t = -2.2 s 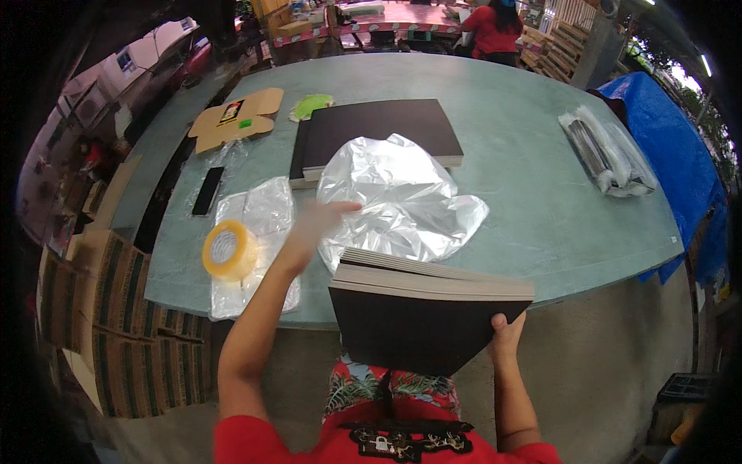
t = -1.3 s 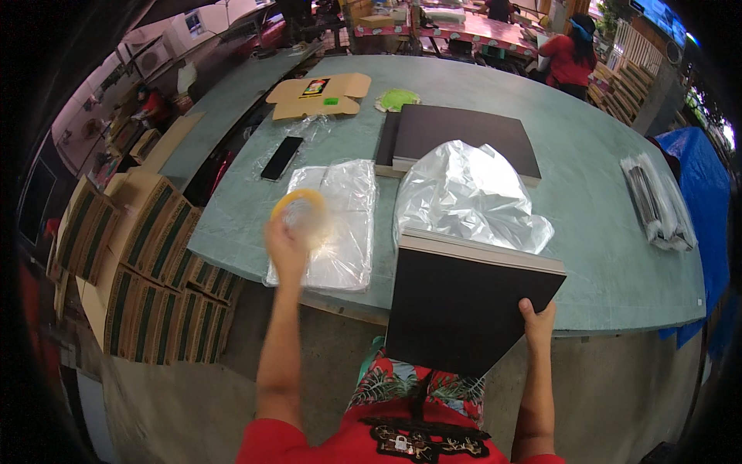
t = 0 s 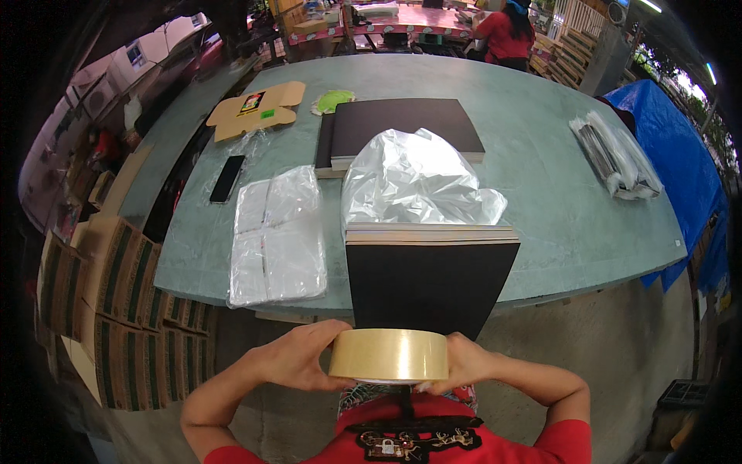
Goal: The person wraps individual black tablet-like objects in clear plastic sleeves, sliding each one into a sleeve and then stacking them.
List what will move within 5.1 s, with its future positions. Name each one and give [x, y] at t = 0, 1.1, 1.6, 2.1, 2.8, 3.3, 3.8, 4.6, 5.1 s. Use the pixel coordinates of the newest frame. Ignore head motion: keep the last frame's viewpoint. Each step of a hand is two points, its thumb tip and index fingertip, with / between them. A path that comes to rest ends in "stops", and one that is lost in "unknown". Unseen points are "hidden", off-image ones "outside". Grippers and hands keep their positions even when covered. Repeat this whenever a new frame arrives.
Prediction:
roll of yellowish packing tape: [388, 355] [267, 222] stops
loose pile of plastic sleeves: [415, 182] [415, 182] [420, 192] [427, 197] [413, 187] stops
clear plastic sleeve: hidden hidden hidden hidden hidden [329, 140] [399, 340] [404, 319] [392, 307]
left hand: [349, 387]/[349, 336] [348, 195]/[346, 166] [398, 177]/[402, 147] [411, 200]/[399, 163] [372, 171]/[368, 169] [338, 157]/[333, 148] [351, 295]/[366, 305] [315, 304]/[333, 301] [368, 326]/[372, 310]
right hand: [419, 389]/[414, 355] [534, 324]/[530, 321] [484, 252]/[490, 248] [487, 267]/[497, 259] [463, 239]/[474, 237] [499, 225]/[511, 206] [499, 299]/[465, 306] [510, 325]/[451, 332] [449, 332]/[445, 330]

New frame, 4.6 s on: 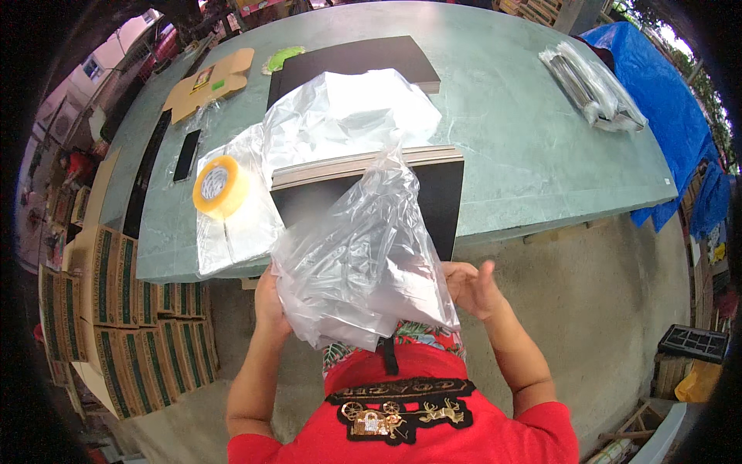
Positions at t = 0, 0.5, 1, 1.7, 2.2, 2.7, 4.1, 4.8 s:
clear plastic sleeve: [362, 261] [344, 248] [343, 281] [309, 293] [376, 328] [365, 304] [393, 377] [391, 422]
clear plastic sleeve: hidden hidden hidden hidden hidden hidden [286, 309] [307, 350]
black board with white back: hidden hidden hidden hidden hidden hidden [385, 346] [391, 387]
left hand: [272, 258]/[293, 253] [321, 272]/[323, 254] [240, 271]/[241, 276] [405, 318]/[390, 302] [342, 273]/[358, 293] [317, 310]/[313, 301] [262, 375]/[283, 347] [294, 374]/[306, 370]
right hand: [480, 258]/[417, 271] [412, 272]/[409, 270] [412, 259]/[410, 262] [439, 264]/[442, 250] [429, 360]/[401, 353] [473, 370]/[474, 336] [526, 330]/[495, 320] [481, 354]/[465, 354]

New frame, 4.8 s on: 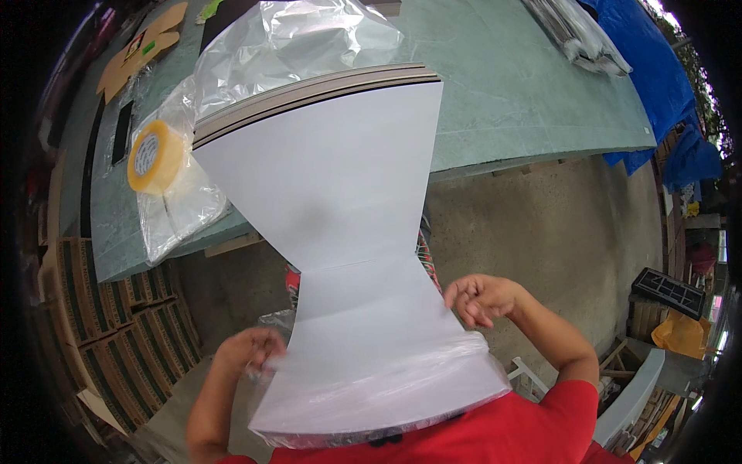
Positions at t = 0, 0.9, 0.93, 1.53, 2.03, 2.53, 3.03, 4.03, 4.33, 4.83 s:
clear plastic sleeve: [380, 392] [385, 350] [386, 350] [384, 345] [398, 345] [374, 327] [358, 387] stops
clear plastic sleeve: [276, 325] hidden hidden hidden [245, 282] [253, 257] [325, 199] [317, 219] [352, 230] [352, 284]
black board with white back: [373, 354] [385, 346] [385, 346] [384, 342] [397, 341] [372, 320] [359, 377] stops
left hand: [267, 355]/[280, 347] [307, 271]/[297, 259] [307, 272]/[296, 259] [295, 261]/[281, 250] [335, 359]/[331, 327] [341, 281]/[342, 270] [246, 182]/[257, 174] [218, 228]/[219, 224] [357, 270]/[344, 253] [304, 260]/[322, 264]
right hand: [471, 310]/[451, 309] [428, 238]/[429, 228] [425, 234]/[427, 221] [436, 241]/[430, 209] outside [374, 283]/[367, 270] [360, 234]/[359, 190] [407, 190]/[411, 203] [409, 232]/[398, 198] [431, 321]/[413, 323]

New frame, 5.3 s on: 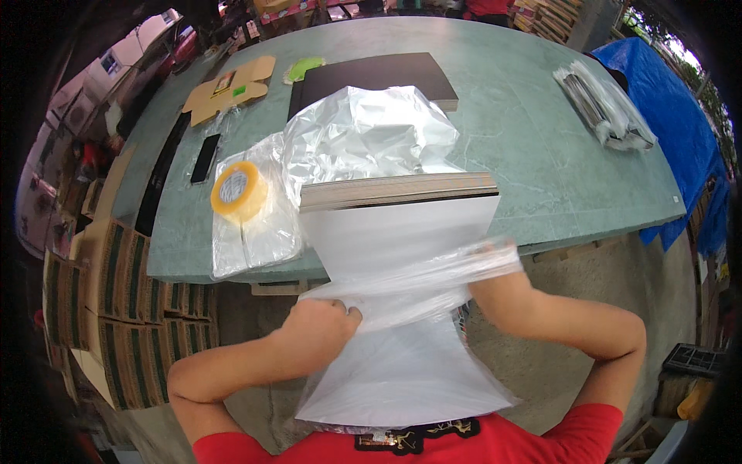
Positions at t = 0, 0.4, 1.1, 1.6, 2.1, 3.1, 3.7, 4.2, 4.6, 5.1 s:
loose pile of plastic sleeves: [370, 135] [370, 135] [370, 135] [370, 135] [370, 135] [391, 151] [380, 135] stops
clear plastic sleeve: [406, 288] [408, 297] [403, 293] [407, 382] [407, 361] [408, 352] [409, 363] [407, 388] stops
clear plastic sleeve: hidden hidden hidden hidden hidden hidden [308, 122] [415, 274] [398, 286] [396, 300]
black board with white back: hidden hidden [403, 284] [407, 382] [407, 363] [408, 352] [409, 363] [407, 386] stops
left hand: [343, 339]/[345, 318] [333, 355]/[334, 343] [288, 310]/[301, 280] [335, 310]/[334, 307] [361, 366]/[371, 354] [388, 92]/[380, 92] [261, 169]/[255, 153] [383, 291]/[389, 278] [369, 267]/[345, 263] [353, 280]/[337, 276]
right hand: [481, 290]/[475, 267] [515, 285]/[512, 270] [523, 288]/[510, 261] [466, 307]/[468, 305] [418, 359]/[402, 349] [411, 349]/[395, 343] [436, 319]/[422, 297] [397, 289]/[407, 270] [456, 291]/[462, 254] [451, 261]/[443, 252]

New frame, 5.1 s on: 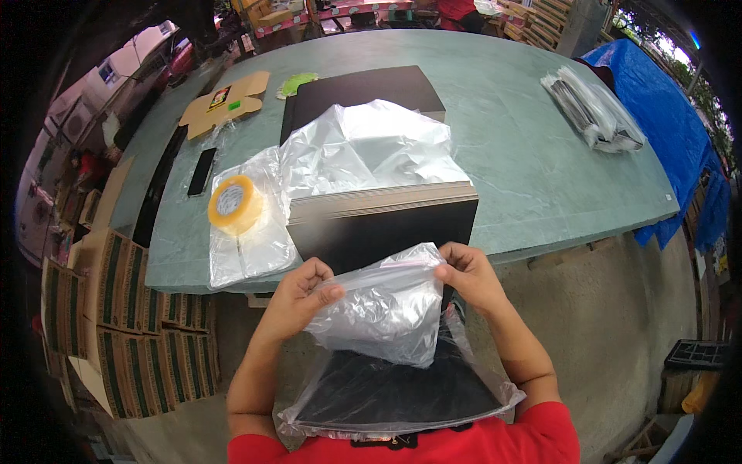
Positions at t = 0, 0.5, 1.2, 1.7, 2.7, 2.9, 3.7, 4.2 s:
stack of black boards: [385, 230] [385, 230] [385, 230] [385, 230] [385, 230] [385, 230] [385, 230] [370, 243]
clear plastic sleeve: [383, 306] [385, 298] [423, 309] [380, 314] [376, 317] [427, 356] [388, 316] [372, 253]
clear plastic sleeve: hidden hidden hidden hidden hidden hidden [295, 301] [287, 335]
left hand: [341, 288]/[326, 285] [348, 295]/[322, 294] [394, 303]/[388, 303] [319, 296]/[321, 290] [358, 276]/[365, 292] [362, 334]/[363, 342] [316, 350]/[313, 350] [276, 263]/[289, 220]
right hand: [434, 267]/[428, 259] [434, 338]/[424, 311] [424, 290]/[416, 292] [414, 286]/[413, 293] [417, 370]/[396, 360] [474, 346]/[452, 360] [477, 310]/[467, 293] [490, 231]/[467, 195]

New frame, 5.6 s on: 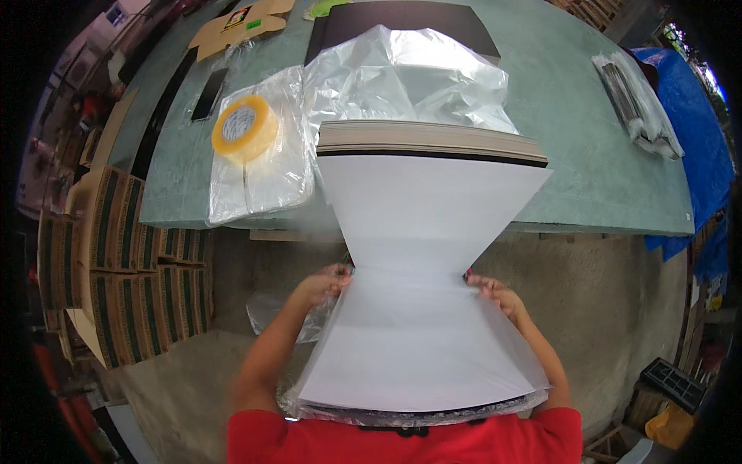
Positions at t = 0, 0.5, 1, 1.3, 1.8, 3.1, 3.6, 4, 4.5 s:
clear plastic sleeve: [417, 350] [418, 344] [423, 345] [434, 397] [434, 397] [434, 397] [434, 397] [434, 397] hidden
clear plastic sleeve: [278, 316] [302, 307] [435, 234] [406, 244] [423, 253] [477, 301] [428, 288] [433, 197] [417, 349]
black board with white back: [417, 346] [418, 341] [423, 341] [432, 390] [432, 390] [432, 390] [432, 390] [432, 390] hidden
left hand: [346, 282]/[348, 277] [349, 386]/[357, 379] [449, 257]/[443, 230] [383, 194]/[385, 196] [362, 200]/[355, 194] [392, 260]/[402, 254] [353, 331]/[340, 317] [293, 208]/[316, 150] [329, 293]/[343, 280]
right hand: [487, 293]/[473, 283] [530, 350]/[486, 362] [406, 268]/[403, 261] [442, 301]/[432, 275] [462, 273]/[459, 264] [473, 339]/[439, 325] [527, 270]/[517, 253] [556, 212]/[550, 168] [496, 299]/[484, 291]

